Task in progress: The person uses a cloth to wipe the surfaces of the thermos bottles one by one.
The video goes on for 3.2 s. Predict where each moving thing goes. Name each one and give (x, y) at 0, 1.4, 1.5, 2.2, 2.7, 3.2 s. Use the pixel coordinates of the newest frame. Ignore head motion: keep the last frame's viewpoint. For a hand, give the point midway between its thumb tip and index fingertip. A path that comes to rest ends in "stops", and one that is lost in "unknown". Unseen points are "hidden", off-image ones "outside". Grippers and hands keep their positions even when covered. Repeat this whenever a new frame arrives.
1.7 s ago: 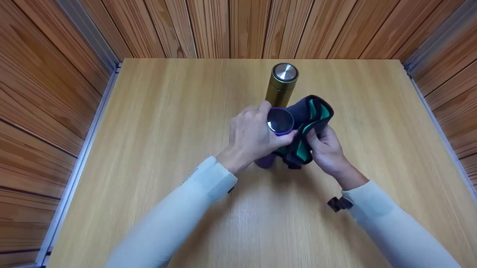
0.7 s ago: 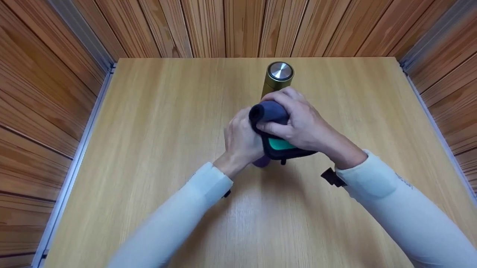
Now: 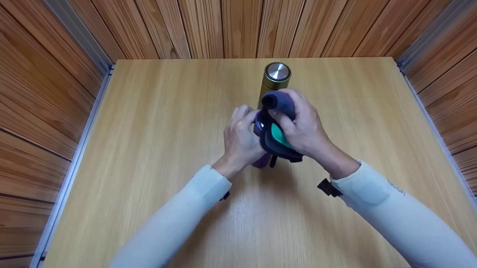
dark gray and green cloth: (279, 128) (279, 130) (280, 129) (269, 135) (277, 132) (282, 130)
right hand: (275, 104) (276, 101) (278, 101) (264, 116) (267, 105) (283, 99)

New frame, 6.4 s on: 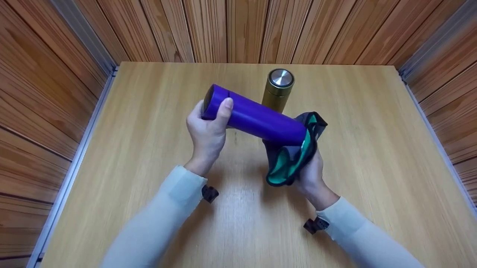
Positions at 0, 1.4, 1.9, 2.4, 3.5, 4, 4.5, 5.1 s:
purple thermos bottle: (255, 118) (255, 129) (256, 118) (255, 120) (255, 124) (252, 130) (253, 134) (243, 126)
dark gray and green cloth: (294, 151) (295, 159) (293, 161) (290, 163) (292, 160) (296, 169) (296, 163) (290, 163)
left hand: (231, 102) (234, 106) (228, 102) (231, 104) (230, 107) (231, 106) (239, 110) (229, 107)
right hand: (309, 137) (296, 131) unknown

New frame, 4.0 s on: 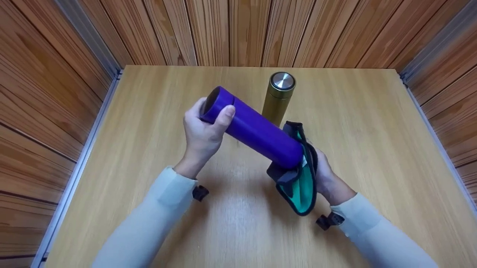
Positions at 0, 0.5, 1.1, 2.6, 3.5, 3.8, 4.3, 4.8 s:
purple thermos bottle: (253, 130) (254, 134) (244, 127) (213, 120) (210, 118) stops
dark gray and green cloth: (297, 170) (297, 165) (291, 165) (305, 168) (303, 168) (303, 168) (305, 167) (307, 167)
left hand: (233, 108) (241, 112) (232, 109) (215, 103) (212, 99) (214, 94) (239, 100) (267, 106)
right hand: (301, 143) (295, 136) (295, 143) (309, 148) (309, 150) (309, 149) (312, 148) (315, 148)

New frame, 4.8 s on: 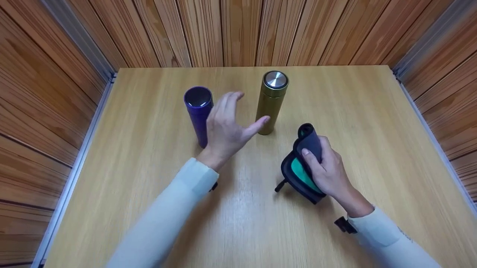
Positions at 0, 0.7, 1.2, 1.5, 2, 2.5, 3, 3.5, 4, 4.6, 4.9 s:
gold thermos bottle with silver lid: (270, 103) (270, 103) (270, 103) (270, 103) (270, 103) (269, 106) (266, 115) (263, 128) (262, 140) (264, 145) (264, 145)
dark gray and green cloth: (303, 165) (305, 164) (304, 163) (305, 162) (305, 162) (305, 161) (304, 162) (302, 161) (301, 160) (289, 152) (279, 153)
left hand: (260, 105) (271, 93) (276, 88) (278, 87) (280, 84) (281, 88) (278, 95) (276, 110) (276, 123) (277, 129) (276, 132)
right hand: (310, 145) (313, 144) (313, 144) (315, 143) (315, 142) (315, 142) (313, 142) (311, 141) (310, 141) (301, 136) (287, 132)

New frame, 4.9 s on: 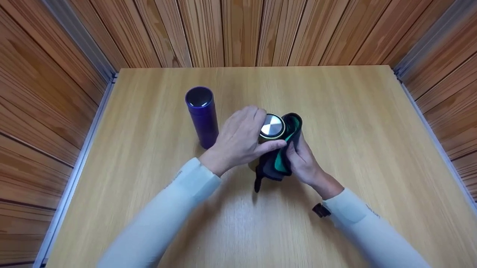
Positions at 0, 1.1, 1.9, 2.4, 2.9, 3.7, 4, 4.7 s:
dark gray and green cloth: (280, 153) (274, 157) (278, 152) (277, 155) (270, 159) (276, 155) (279, 151) (270, 162)
right hand: (288, 132) (286, 135) (289, 123) (289, 129) (277, 141) (284, 130) (285, 124) (280, 141)

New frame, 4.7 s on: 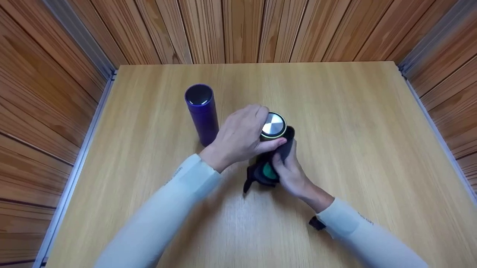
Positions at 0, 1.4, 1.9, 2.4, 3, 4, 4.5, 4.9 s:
dark gray and green cloth: (271, 162) (273, 171) (277, 180) (288, 166) (282, 171) (283, 146) (285, 138) (283, 137)
right hand: (282, 140) (279, 151) (277, 156) (284, 145) (283, 150) (286, 122) (283, 118) (281, 117)

